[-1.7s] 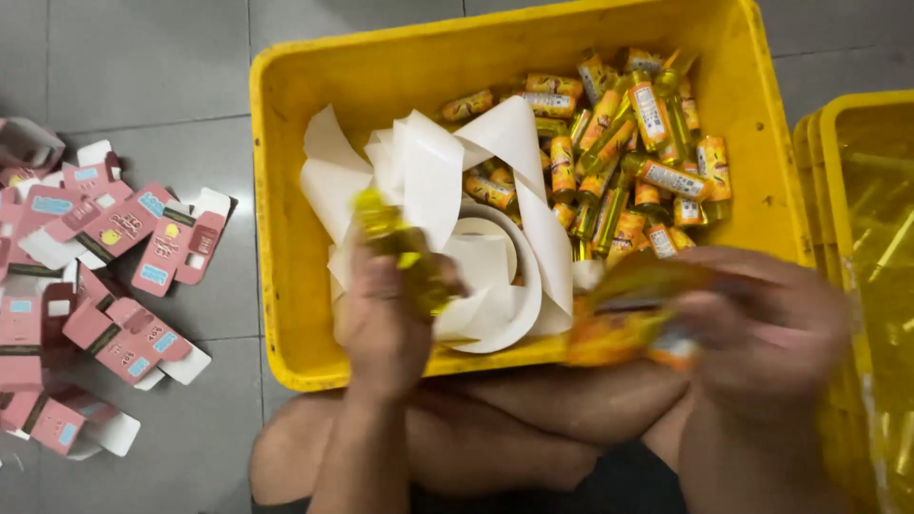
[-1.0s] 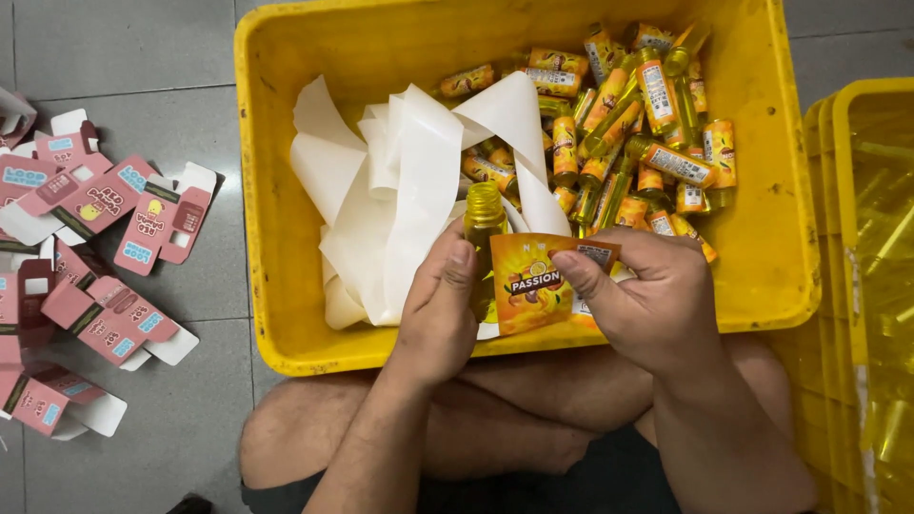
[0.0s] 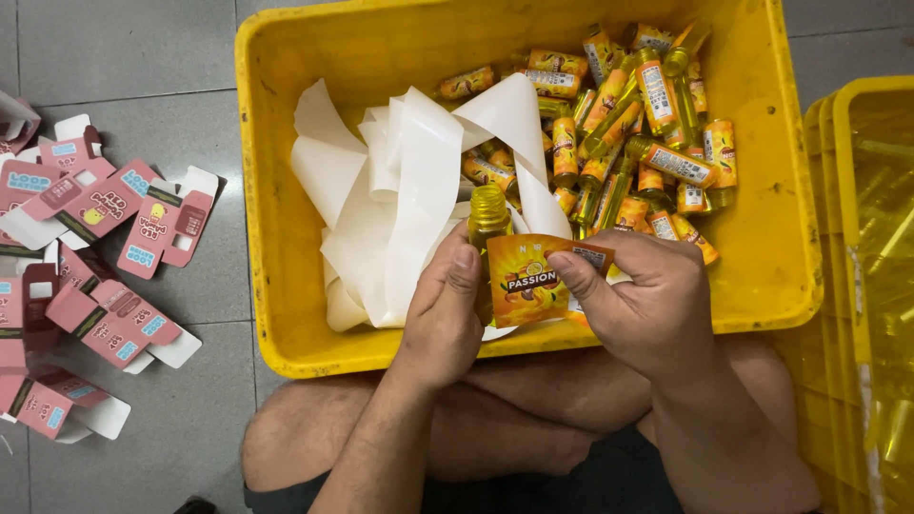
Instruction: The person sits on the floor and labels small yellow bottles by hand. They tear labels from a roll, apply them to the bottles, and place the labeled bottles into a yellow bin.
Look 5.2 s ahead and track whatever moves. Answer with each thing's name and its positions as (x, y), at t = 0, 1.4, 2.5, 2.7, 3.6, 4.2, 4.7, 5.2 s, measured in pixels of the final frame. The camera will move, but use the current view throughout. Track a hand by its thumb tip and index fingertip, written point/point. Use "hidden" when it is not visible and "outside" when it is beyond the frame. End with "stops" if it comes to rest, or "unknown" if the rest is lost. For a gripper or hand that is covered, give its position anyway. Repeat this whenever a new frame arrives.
small yellow bottle: (490, 253) (494, 283) (491, 276) (491, 275) (513, 290) (508, 281) (499, 254) (463, 218)
orange Passion label: (547, 280) (536, 307) (529, 296) (528, 294) (532, 310) (525, 300) (522, 264) (505, 253)
left hand: (473, 247)/(519, 214) (453, 268)/(524, 258) (505, 308)/(511, 232) (498, 311)/(510, 248) (498, 320)/(529, 271) (479, 287)/(523, 259) (492, 275)/(506, 229) (487, 238)/(455, 184)
right hand: (560, 262)/(571, 258) (576, 266)/(570, 314) (570, 264)/(567, 277) (576, 252)/(578, 275) (565, 255)/(557, 280) (555, 256)/(547, 272) (558, 247)/(557, 264) (529, 270)/(530, 276)

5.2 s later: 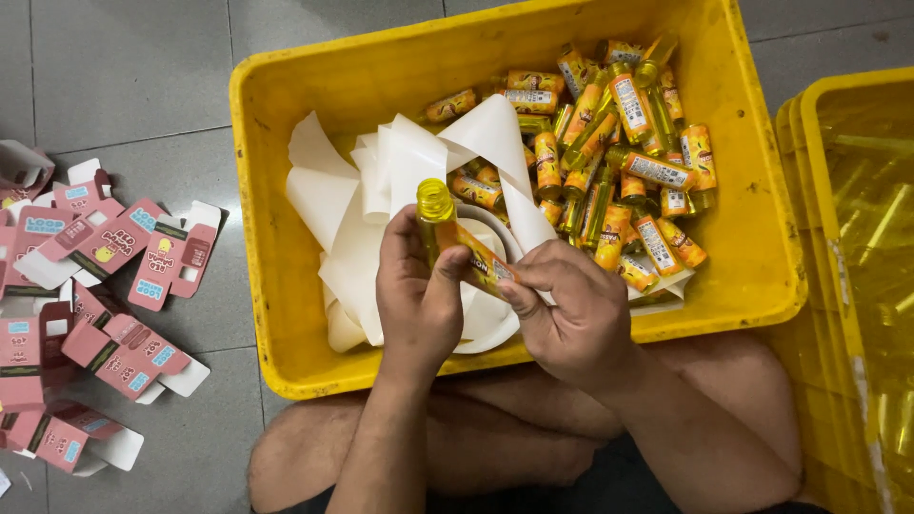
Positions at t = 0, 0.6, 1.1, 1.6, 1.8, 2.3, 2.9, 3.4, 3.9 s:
small yellow bottle: (441, 233) (300, 244) (462, 251) (469, 255) (469, 254) (468, 254) (476, 259) stops
orange Passion label: (481, 263) (714, 295) (552, 265) (542, 266) (541, 269) (540, 270) (539, 271) (532, 278) (523, 276)
left hand: (465, 250)/(433, 201) (294, 241)/(280, 198) (472, 277)/(463, 217) (470, 279)/(472, 218) (468, 278)/(468, 217) (465, 276)/(467, 217) (470, 284)/(477, 225) (462, 283)/(488, 228) (510, 343)/(478, 223)
right hand: (503, 278)/(506, 283) (805, 249)/(807, 243) (532, 288)/(579, 237) (519, 284)/(575, 235) (521, 289)/(573, 239) (521, 294)/(574, 238) (519, 293)/(570, 240) (520, 301)/(569, 246) (572, 238)/(558, 246)

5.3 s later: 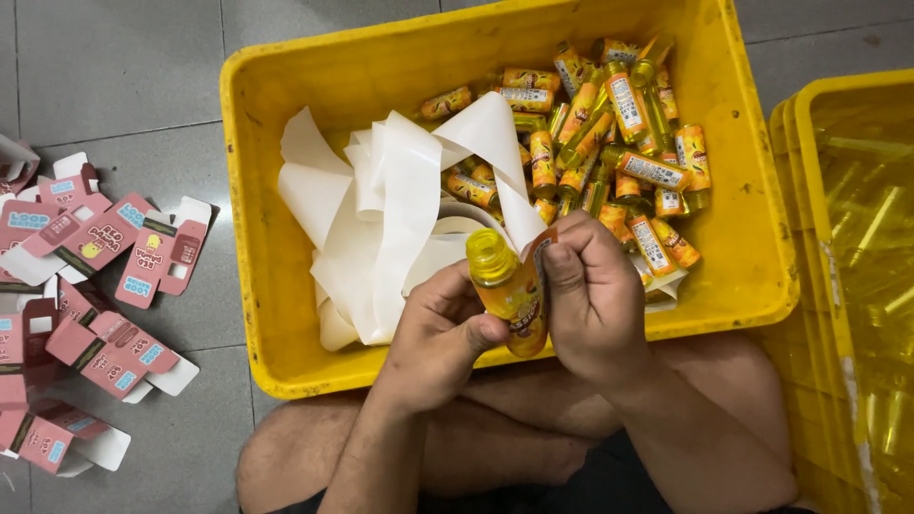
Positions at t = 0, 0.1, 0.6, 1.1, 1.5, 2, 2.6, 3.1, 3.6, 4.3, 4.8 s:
small yellow bottle: (507, 293) (509, 296) (494, 275) (454, 262) (452, 268) (466, 253) (604, 149) stops
orange Passion label: (520, 303) (520, 305) (503, 285) (464, 267) (465, 271) (476, 257) (604, 152) stops
label roll with trailing white backing: (457, 264) (457, 264) (457, 264) (457, 264) (457, 264) (457, 264) (454, 266) (444, 260) (456, 232) (445, 213) (444, 232)
orange Passion label: hidden hidden hidden hidden hidden hidden hidden (449, 263) (483, 240) (440, 259) (468, 288)
left hand: (503, 328)/(514, 270) (502, 326)/(519, 268) (474, 289)/(503, 250) (433, 265)/(438, 233) (441, 273)/(431, 250) (454, 261)/(440, 238) (507, 342)/(478, 288) (397, 264)/(413, 240) (426, 310)/(419, 268) (427, 305)/(442, 290) (422, 323)/(437, 301)
right hand: (563, 237)/(543, 278) (555, 242)/(537, 281) (528, 250)/(515, 261) (513, 288)/(484, 225) (492, 288)/(483, 242) (499, 261)/(488, 234) (543, 211)/(562, 169) (503, 263)/(493, 194) (533, 195)/(548, 163) (443, 305)/(430, 260) (490, 268)/(467, 277)

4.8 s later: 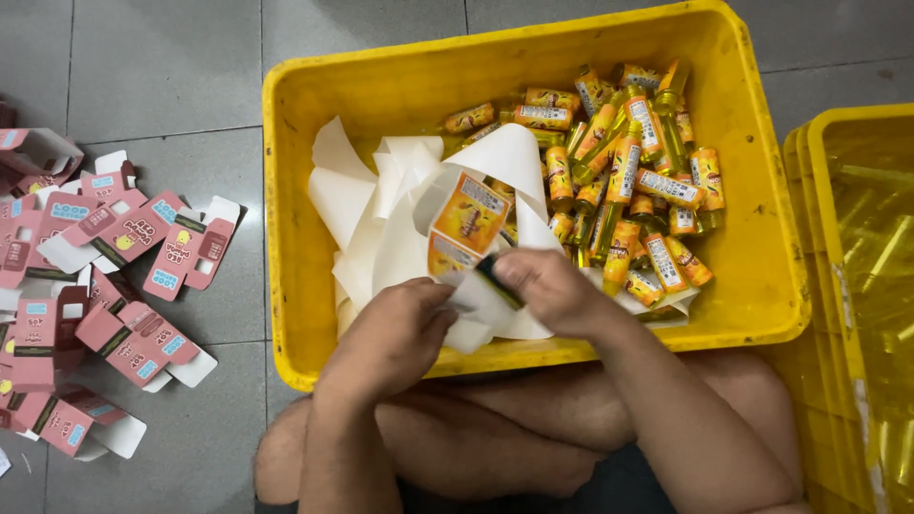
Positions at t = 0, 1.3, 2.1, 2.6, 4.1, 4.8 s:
label roll with trailing white backing: (466, 236) (475, 252) stops
small yellow bottle: hidden hidden hidden (634, 286) (498, 279) (501, 281)
orange Passion label: (488, 290) (877, 464) outside outside (552, 294) (551, 299)
left hand: (444, 320)/(458, 300) outside outside (617, 350)/(617, 273) (480, 289)/(497, 243) (491, 291)/(507, 243)
right hand: (511, 271)/(488, 279) outside/(900, 474) outside outside (560, 284)/(562, 274) (554, 286)/(563, 274)

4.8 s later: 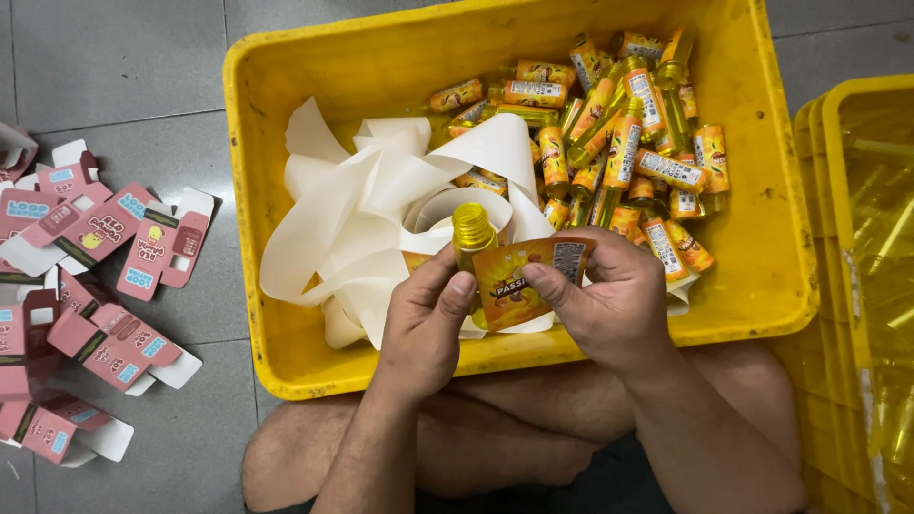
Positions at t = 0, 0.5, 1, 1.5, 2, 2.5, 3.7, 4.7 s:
small yellow bottle: (477, 264) (478, 267) (482, 268) (456, 251) (416, 230) (461, 261) (464, 267) (470, 275)
left hand: (467, 276)/(484, 223) (467, 278)/(489, 228) (463, 276)/(504, 265) (448, 264)/(452, 219) (439, 257)/(398, 219) (461, 275)/(470, 228) (458, 276)/(477, 229) (457, 284)/(480, 231)
right hand: (534, 268)/(544, 255) (534, 269)/(544, 255) (533, 271)/(542, 260) (531, 276)/(542, 264) (557, 296)/(572, 275) (536, 288)/(555, 269) (532, 296)/(554, 273) (531, 294)/(556, 268)

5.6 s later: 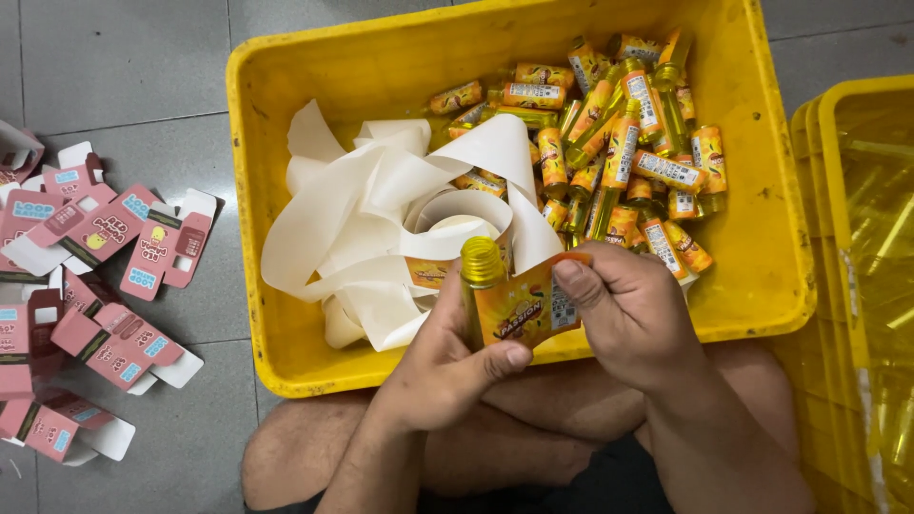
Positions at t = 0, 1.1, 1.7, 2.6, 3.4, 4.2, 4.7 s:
small yellow bottle: (487, 296) (494, 293) (509, 308) (508, 303) (474, 281) (513, 153) (598, 73)
orange Passion label: (530, 304) (518, 304) (521, 313) (519, 307) (482, 286) (519, 160) (595, 68)
left hand: (524, 357)/(512, 252) (498, 335)/(512, 273) (503, 355)/(520, 294) (499, 331)/(512, 279) (476, 310)/(485, 256) (439, 258)/(378, 190) (419, 269)/(427, 240)
right hand: (562, 270)/(550, 281) (557, 256)/(547, 277) (553, 264)/(546, 284) (534, 285)/(542, 291) (475, 302)/(488, 268) (553, 209)/(547, 194) (501, 246)/(509, 193)

